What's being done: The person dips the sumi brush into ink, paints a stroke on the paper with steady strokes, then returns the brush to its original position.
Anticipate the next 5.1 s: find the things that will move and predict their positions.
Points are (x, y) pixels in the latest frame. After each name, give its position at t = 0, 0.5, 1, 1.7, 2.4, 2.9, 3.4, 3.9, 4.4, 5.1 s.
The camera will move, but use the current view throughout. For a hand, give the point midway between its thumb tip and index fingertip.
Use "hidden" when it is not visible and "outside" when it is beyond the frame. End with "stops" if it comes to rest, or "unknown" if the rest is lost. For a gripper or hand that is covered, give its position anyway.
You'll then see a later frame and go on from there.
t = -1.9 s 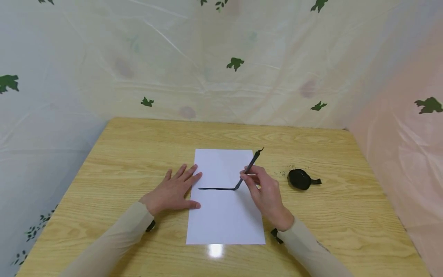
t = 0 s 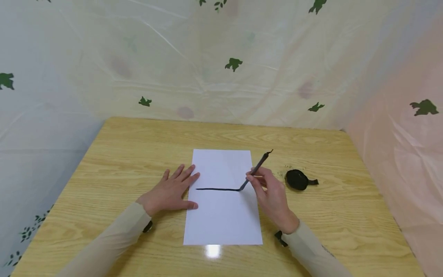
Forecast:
black sumi brush: (254, 172) (256, 172) (258, 172) (261, 173) (264, 173) (265, 173) (266, 173) (267, 173) (268, 172) (280, 170)
right hand: (251, 175) (253, 175) (255, 176) (258, 176) (260, 176) (262, 176) (263, 176) (264, 176) (265, 175) (276, 171)

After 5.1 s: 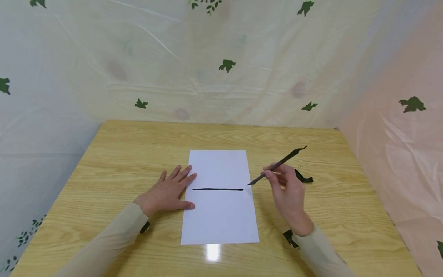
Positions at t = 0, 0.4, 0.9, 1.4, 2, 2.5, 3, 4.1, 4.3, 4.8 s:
black sumi brush: (273, 168) (287, 165) (311, 161) (332, 160) (344, 162) (338, 169) (328, 179) (303, 197) stops
right hand: (269, 169) (282, 166) (305, 162) (325, 159) (337, 161) (329, 166) (322, 175) (308, 199) stops

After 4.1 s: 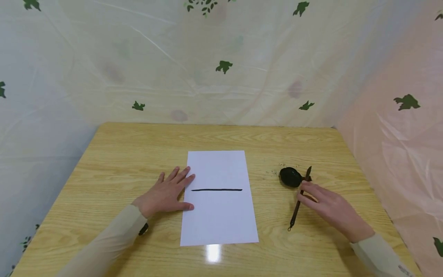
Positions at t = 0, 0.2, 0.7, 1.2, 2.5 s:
right hand: (306, 198) (307, 198) (308, 198) (309, 200) (319, 191)

